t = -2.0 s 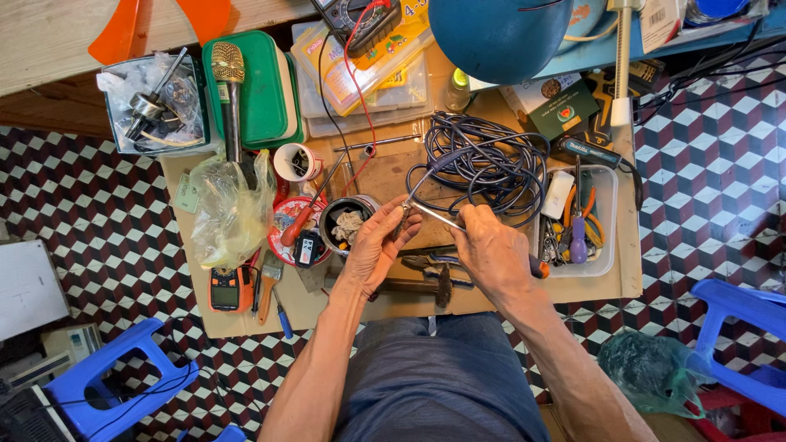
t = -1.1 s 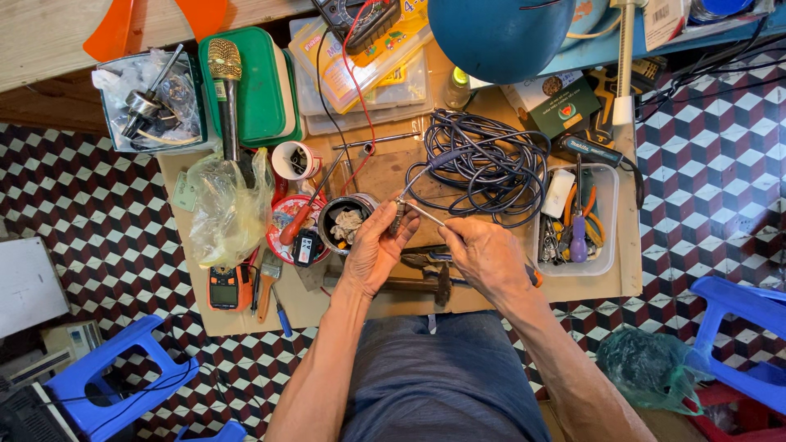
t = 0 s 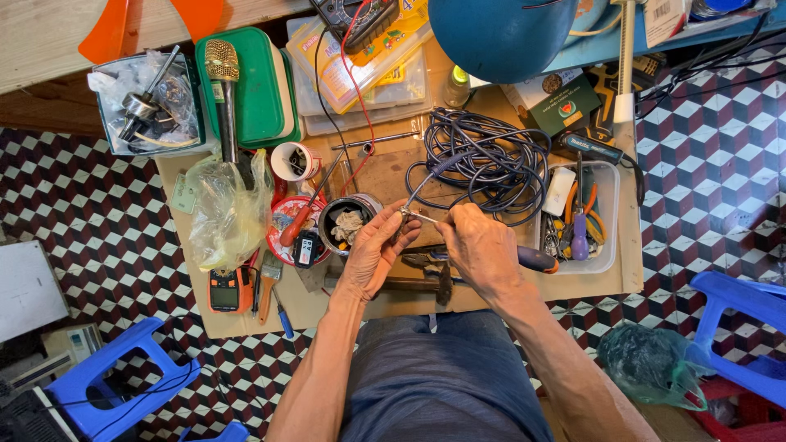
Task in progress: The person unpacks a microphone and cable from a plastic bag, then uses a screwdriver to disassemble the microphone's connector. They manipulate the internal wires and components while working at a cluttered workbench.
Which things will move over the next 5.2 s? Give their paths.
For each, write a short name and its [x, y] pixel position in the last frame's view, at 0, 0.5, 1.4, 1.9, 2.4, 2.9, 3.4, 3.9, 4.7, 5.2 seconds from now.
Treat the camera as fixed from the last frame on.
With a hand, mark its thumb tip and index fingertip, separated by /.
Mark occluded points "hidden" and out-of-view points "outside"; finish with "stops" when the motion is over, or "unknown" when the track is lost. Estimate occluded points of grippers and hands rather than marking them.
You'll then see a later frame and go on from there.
screwdriver with dark blue and orange handle: [489, 243] [482, 246] [475, 243] [475, 243] [475, 243] [475, 243] [493, 284] [500, 256] [475, 250] [466, 247]
microphone cable with metal connector: [402, 217] [403, 216] [399, 229] [405, 227] [416, 233] [420, 220] [407, 217] [399, 208] stops
left hand: [394, 217]/[406, 203] [395, 217]/[407, 203] [392, 217]/[409, 212] [400, 216]/[414, 211] [415, 220]/[424, 219] [423, 219]/[422, 208] [400, 203]/[417, 200] [392, 190]/[411, 192] [389, 186]/[412, 197] [392, 189]/[414, 198]
right hand: [440, 226]/[453, 226] [438, 229]/[450, 226] [415, 220]/[415, 211] [418, 217]/[419, 210] [430, 221]/[435, 216] [431, 217]/[435, 214] [472, 251]/[467, 273] [490, 283]/[507, 253] [486, 277]/[493, 252] [476, 269]/[482, 245]

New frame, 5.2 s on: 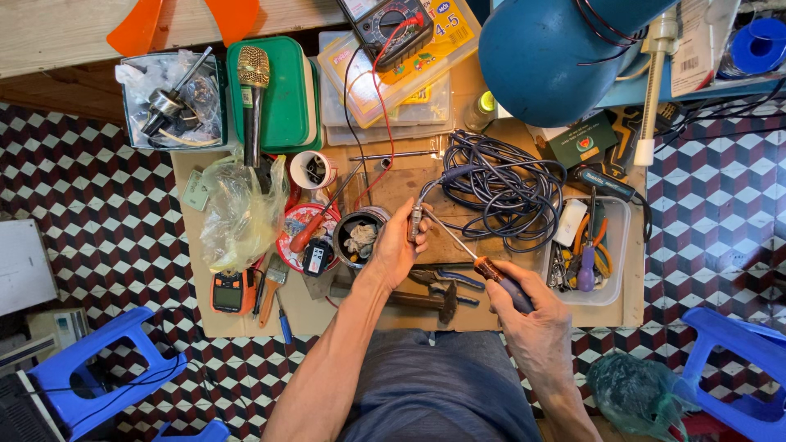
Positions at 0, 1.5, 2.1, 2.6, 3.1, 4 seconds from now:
screwdriver with dark blue and orange handle: [483, 264] [493, 274] [492, 268] [491, 273] [477, 266] [463, 266]
microphone cable with metal connector: [415, 222] [425, 238] [421, 241] [422, 241] [423, 240] [425, 234]
left hand: [408, 199]/[429, 210] [426, 217]/[434, 235] [420, 219]/[432, 231] [421, 219]/[433, 231] [417, 217]/[438, 226] [421, 220]/[434, 221]
right hand: [491, 286]/[497, 262] [468, 257]/[474, 261] [458, 248]/[471, 251] [456, 250]/[466, 248] [453, 237]/[453, 243] [438, 229]/[436, 236]

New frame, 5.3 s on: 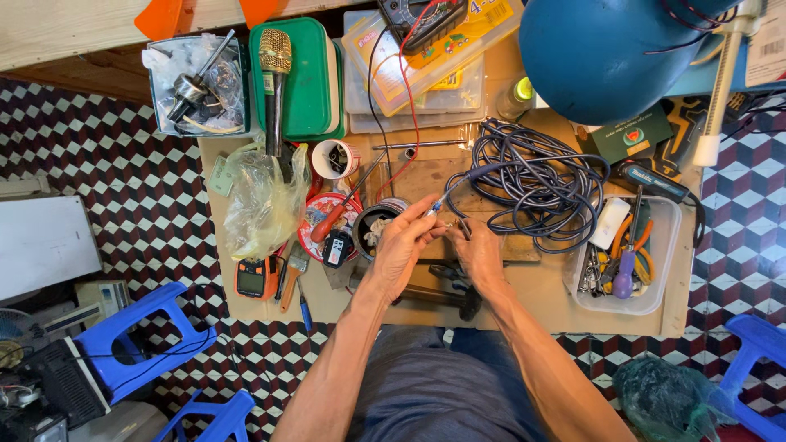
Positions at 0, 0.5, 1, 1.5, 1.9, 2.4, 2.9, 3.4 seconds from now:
screwdriver with dark blue and orange handle: [470, 270] [532, 276] [524, 259] stops
microphone cable with metal connector: [434, 209] [430, 162] [486, 123] [504, 113] [499, 113] [494, 116] stops
left hand: [429, 217]/[435, 198] [433, 169]/[426, 153] [469, 106]/[471, 108] [493, 91]/[496, 98] [486, 91]/[495, 99] [480, 92]/[492, 104] [474, 95]/[483, 107] [484, 97]/[480, 99]
right hand: [454, 228]/[461, 228] [519, 242]/[525, 244] [539, 176]/[551, 159] [519, 135]/[520, 126] [515, 129]/[516, 122] [509, 127]/[510, 123] [508, 125]/[507, 128] [507, 123]/[507, 118]

